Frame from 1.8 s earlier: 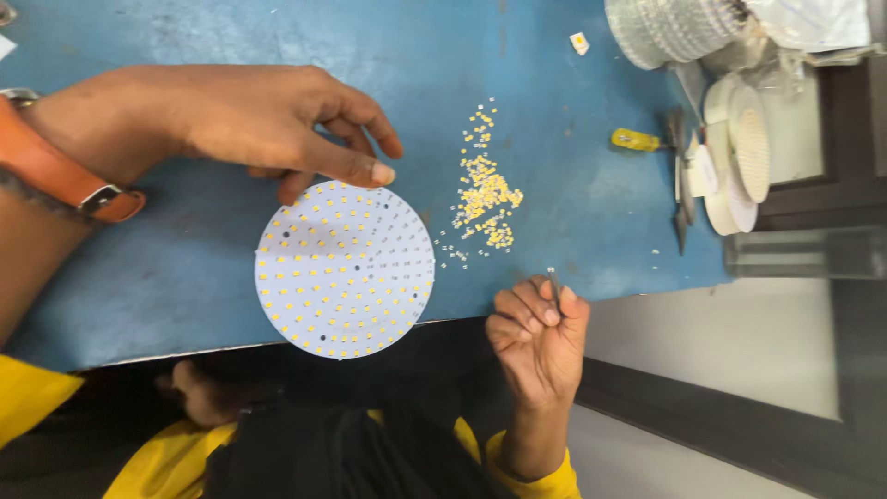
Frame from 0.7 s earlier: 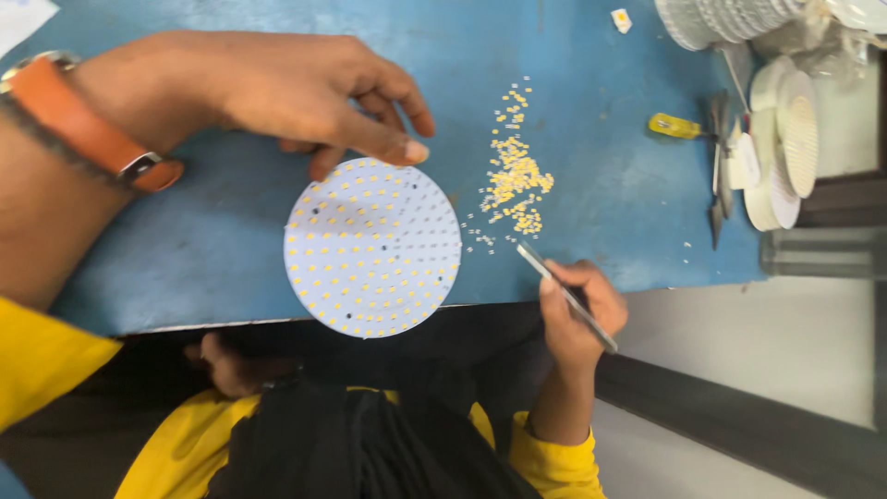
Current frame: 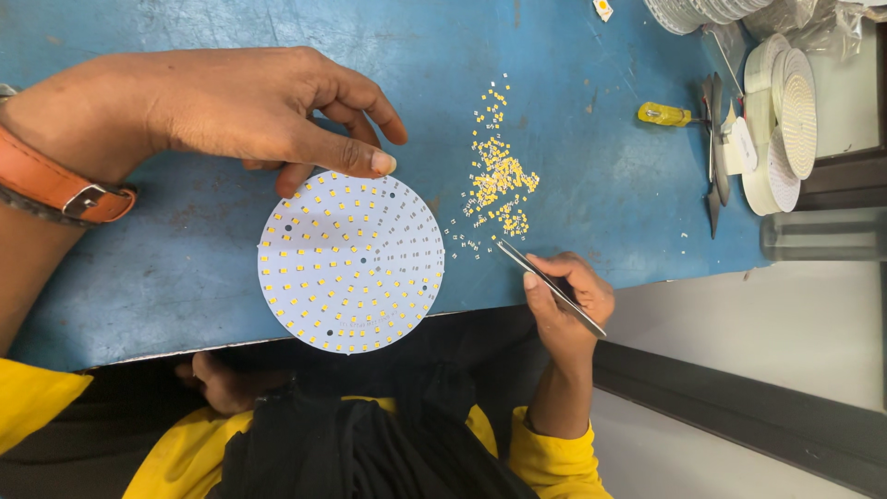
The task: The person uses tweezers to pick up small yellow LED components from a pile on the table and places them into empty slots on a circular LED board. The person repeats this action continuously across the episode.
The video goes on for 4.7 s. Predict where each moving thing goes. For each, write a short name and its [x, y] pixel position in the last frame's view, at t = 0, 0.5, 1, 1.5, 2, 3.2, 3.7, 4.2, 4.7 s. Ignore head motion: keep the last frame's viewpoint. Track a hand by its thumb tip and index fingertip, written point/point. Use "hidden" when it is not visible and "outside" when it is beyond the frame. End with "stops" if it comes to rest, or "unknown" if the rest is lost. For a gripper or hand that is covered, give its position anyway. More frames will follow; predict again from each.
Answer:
metal tweezers: [553, 288] [547, 287] [506, 312] [501, 313] [563, 255] [525, 261] [523, 256] [523, 265] [512, 287]
left hand: [399, 179]/[399, 143] [391, 177]/[398, 142] [375, 168]/[381, 140] [371, 166]/[378, 138] [405, 194]/[431, 139] [395, 181]/[400, 140] [388, 180]/[397, 142] [392, 181]/[392, 140] [378, 180]/[389, 137]
right hand: [526, 270]/[534, 259] [520, 269]/[530, 256] [473, 307]/[481, 290] [468, 313]/[474, 294] [528, 235]/[532, 226] [498, 254]/[501, 231] [493, 246]/[501, 225] [494, 261]/[499, 237] [480, 278]/[480, 261]

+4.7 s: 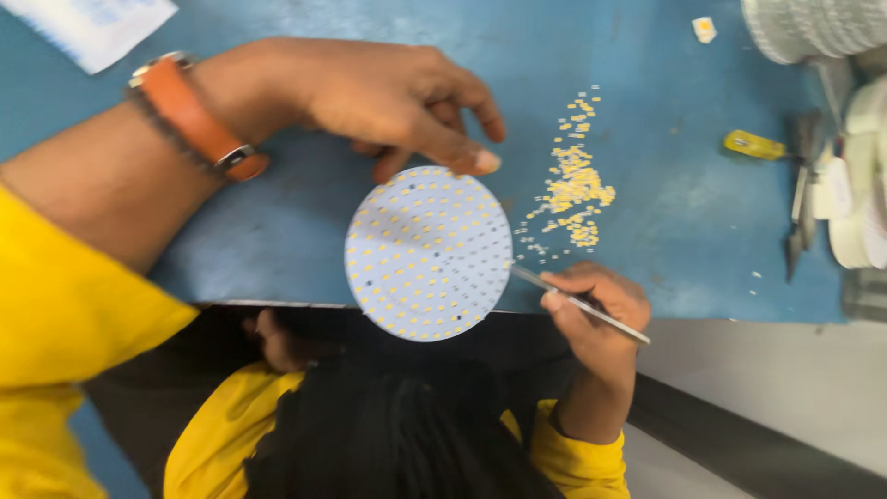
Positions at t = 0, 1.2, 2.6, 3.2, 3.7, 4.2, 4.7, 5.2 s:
metal tweezers: [579, 304] [595, 275] [523, 316] [576, 282] [586, 272] [593, 268] [551, 307] [546, 292]
right hand: [547, 289]/[550, 272] [566, 254]/[573, 243] [492, 302]/[500, 288] [550, 262]/[553, 247] [560, 251]/[566, 238] [566, 249]/[571, 234] [519, 298]/[526, 282] [515, 288]/[514, 269]

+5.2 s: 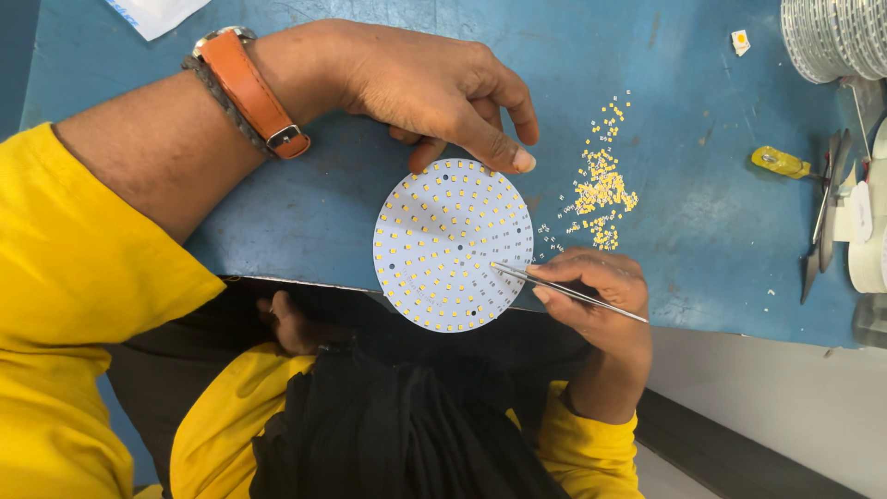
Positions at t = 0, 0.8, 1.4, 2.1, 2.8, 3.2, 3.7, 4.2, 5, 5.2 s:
metal tweezers: [570, 292] [650, 281] [646, 283] [638, 282] [565, 307] [562, 292] [554, 293] [653, 298] [634, 283] [630, 284]
left hand: [523, 176]/[518, 139] [523, 178]/[521, 145] [521, 182]/[522, 142] [524, 181]/[525, 143] [522, 176]/[529, 142] [518, 179]/[527, 145] [515, 181]/[517, 146] [498, 174]/[490, 140] [509, 176]/[499, 133] [509, 178]/[498, 131]
right hand: [537, 287]/[537, 267] [622, 255]/[627, 247] [617, 260]/[624, 249] [609, 262]/[616, 250] [530, 290]/[540, 277] [527, 288]/[531, 272] [522, 291]/[525, 271] [628, 273]/[635, 264] [611, 262]/[620, 251] [605, 263]/[618, 249]

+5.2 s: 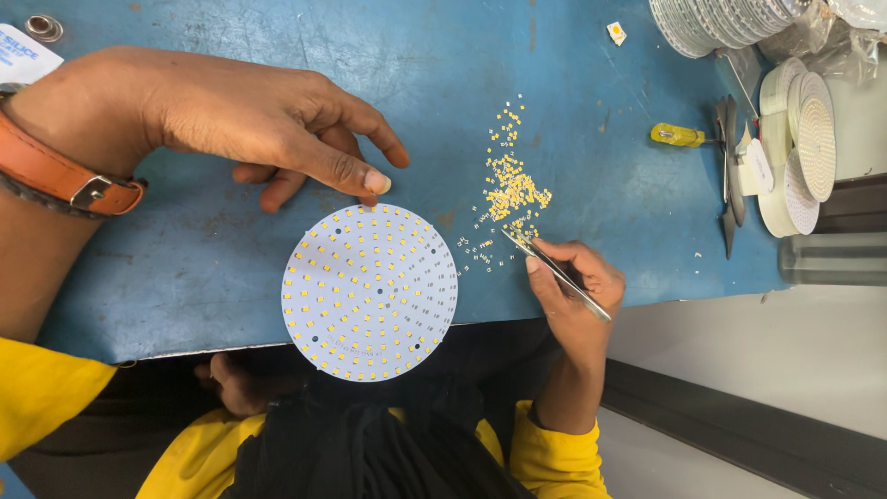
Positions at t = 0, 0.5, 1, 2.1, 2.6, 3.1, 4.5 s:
metal tweezers: [557, 274] [565, 280] [473, 351] [550, 292] [540, 291] [539, 289] [582, 258]
left hand: [397, 202]/[389, 153] [386, 197]/[392, 157] [368, 185]/[378, 163] [396, 194]/[392, 150] [398, 196]/[392, 150] [383, 196]/[386, 155] [392, 194]/[396, 146]
right hand: [530, 259]/[539, 243] [539, 260]/[543, 249] [442, 330]/[452, 319] [521, 271]/[530, 262] [513, 274]/[522, 260] [513, 276]/[519, 262] [562, 240]/[564, 234]

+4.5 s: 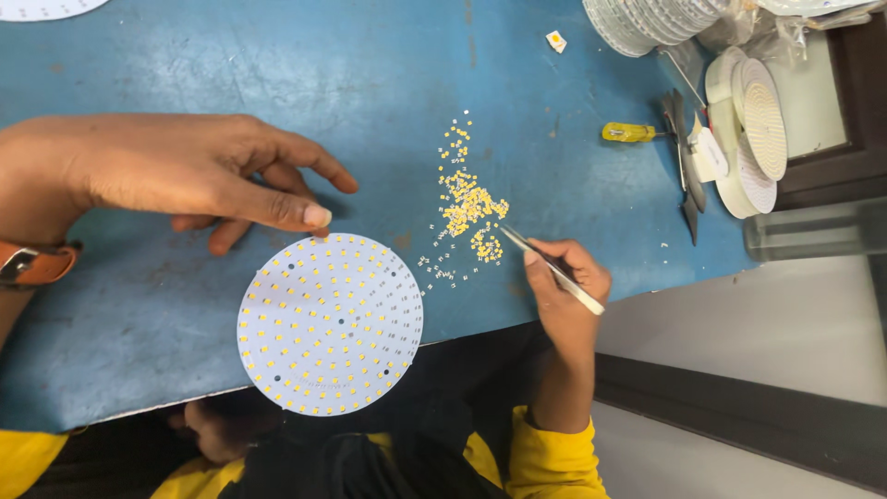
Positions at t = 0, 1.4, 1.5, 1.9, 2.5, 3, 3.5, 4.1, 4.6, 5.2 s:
metal tweezers: [550, 268] [551, 268] [548, 269] [538, 290] [467, 370] [452, 367] [554, 292] [552, 289] [471, 351] [470, 339]
left hand: [342, 234]/[348, 183] [345, 234]/[340, 183] [346, 233]/[342, 182] [334, 231]/[340, 180] [321, 209]/[333, 174] [319, 207]/[341, 173] [338, 215]/[347, 168] [342, 219]/[341, 167] [307, 208]/[330, 172] [312, 210]/[334, 175]
right hand: [528, 252]/[531, 245] [530, 248]/[535, 240] [524, 251]/[529, 241] [510, 271]/[512, 263] [434, 357]/[446, 343] [416, 354]/[426, 340] [532, 272]/[537, 268] [528, 273]/[535, 262] [435, 347]/[439, 332] [438, 340]/[441, 318]

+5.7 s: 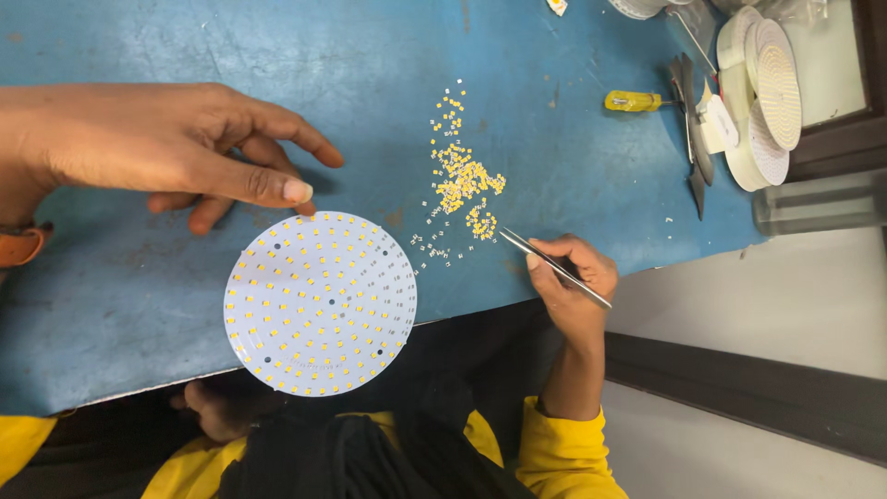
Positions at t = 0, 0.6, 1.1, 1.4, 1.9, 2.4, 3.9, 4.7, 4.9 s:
metal tweezers: [556, 268] [556, 264] [492, 320] [470, 332] [469, 333] [549, 254] stops
left hand: [323, 206]/[327, 155] [321, 209]/[324, 156] [295, 203]/[319, 166] [296, 205]/[313, 163] [297, 202]/[320, 164] [317, 209]/[325, 161] stops
right hand: [530, 255]/[536, 243] [529, 252]/[535, 237] [462, 319]/[463, 303] [435, 330]/[439, 311] [432, 334]/[437, 316] [524, 241]/[527, 234] stops

